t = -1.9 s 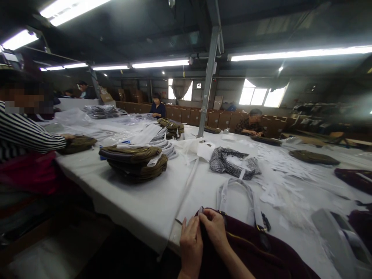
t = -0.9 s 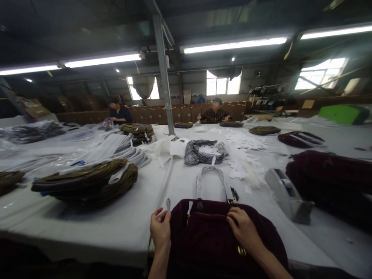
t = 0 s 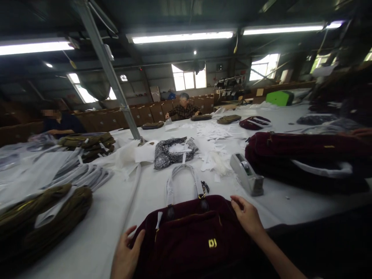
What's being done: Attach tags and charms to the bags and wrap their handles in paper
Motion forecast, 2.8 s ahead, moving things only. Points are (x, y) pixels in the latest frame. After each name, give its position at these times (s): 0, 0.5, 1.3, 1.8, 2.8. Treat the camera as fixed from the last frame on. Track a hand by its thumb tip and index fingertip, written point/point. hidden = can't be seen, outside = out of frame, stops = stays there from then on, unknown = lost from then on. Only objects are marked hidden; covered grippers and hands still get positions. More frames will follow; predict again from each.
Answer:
burgundy handbag: (192, 240) (180, 230) (182, 227) (180, 224) (192, 212)
leopard-print bag charm: (205, 188) (205, 188) (199, 188) (198, 218) (195, 205)
right hand: (233, 202)/(230, 198) (215, 199)/(211, 194) (207, 186)/(204, 188) (198, 230)/(197, 224) (240, 189)/(240, 194)

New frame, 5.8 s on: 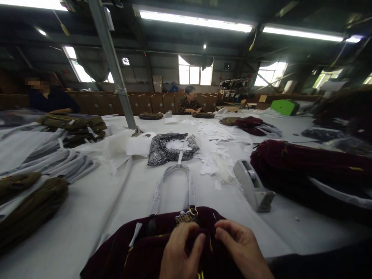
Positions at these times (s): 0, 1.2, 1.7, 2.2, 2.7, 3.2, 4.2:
leopard-print bag charm: (185, 220) (194, 227) (195, 226) (195, 229) (196, 230) (196, 225) (195, 225)
thin plastic tag fastener: (215, 218) (198, 220) hidden hidden hidden hidden hidden
right hand: (215, 229)/(212, 227) (206, 222)/(203, 228) (204, 221)/(200, 227) (206, 223)/(203, 229) (204, 222)/(203, 229) (204, 218)/(203, 226) (201, 216)/(196, 220)

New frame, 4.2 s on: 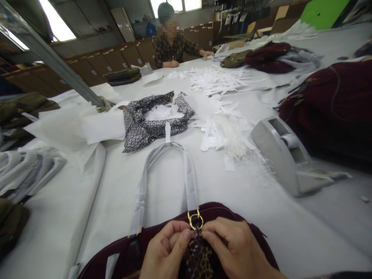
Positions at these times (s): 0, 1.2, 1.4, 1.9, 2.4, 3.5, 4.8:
leopard-print bag charm: (199, 256) (206, 258) (203, 260) (207, 251) (200, 258) (206, 247) (200, 250)
left hand: (193, 230)/(192, 233) (197, 224)/(197, 224) (192, 224)/(199, 223) (190, 219)/(192, 225) (185, 224)/(193, 226) (193, 229)/(197, 218) (176, 222)/(179, 228)
right hand: (207, 232)/(201, 239) (201, 225)/(200, 233) (200, 229)/(200, 236) (214, 217)/(214, 225) (197, 221)/(190, 221) (211, 221)/(213, 232) (224, 210)/(229, 226)

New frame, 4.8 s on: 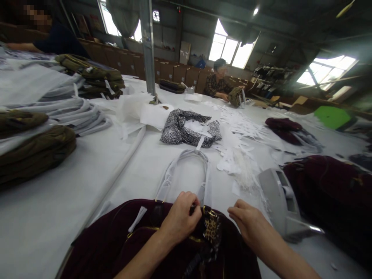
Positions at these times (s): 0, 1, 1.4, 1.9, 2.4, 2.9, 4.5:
leopard-print bag charm: (210, 231) (209, 229) (208, 228) (207, 232) (207, 230) (205, 230) (210, 242)
left hand: (196, 206)/(198, 210) (205, 205)/(205, 207) (206, 206)/(204, 213) (207, 206)/(205, 214) (206, 206)/(204, 213) (205, 205)/(204, 212) (202, 237)/(191, 217)
right hand: (233, 213)/(232, 227) (216, 201)/(213, 196) (211, 207)/(210, 209) (209, 208)/(207, 211) (207, 208)/(205, 213) (208, 210)/(205, 213) (214, 241)/(216, 243)

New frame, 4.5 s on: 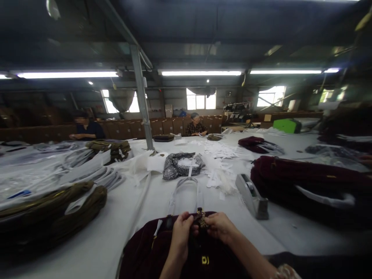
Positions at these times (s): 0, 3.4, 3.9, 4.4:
white wrapping paper sheet: (155, 164) hidden hidden (136, 194)

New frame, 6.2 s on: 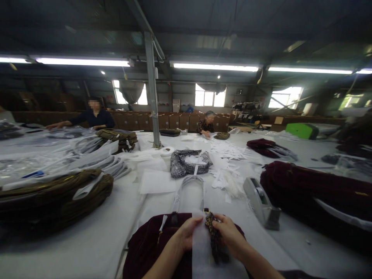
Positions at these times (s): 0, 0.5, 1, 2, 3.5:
leopard-print bag charm: (212, 231) (214, 234) (214, 230) (219, 249) (221, 255)
white wrapping paper sheet: (206, 248) (209, 245) (210, 239) (216, 250) (216, 276)
left hand: (206, 219)/(213, 222) (213, 226)/(214, 223) (215, 226)/(216, 224) (223, 230)/(217, 225) (220, 228)/(217, 230)
right hand: (210, 222)/(209, 218) (214, 234)/(208, 221) (222, 246)/(216, 228) (228, 242)/(220, 232) (226, 263)/(226, 245)

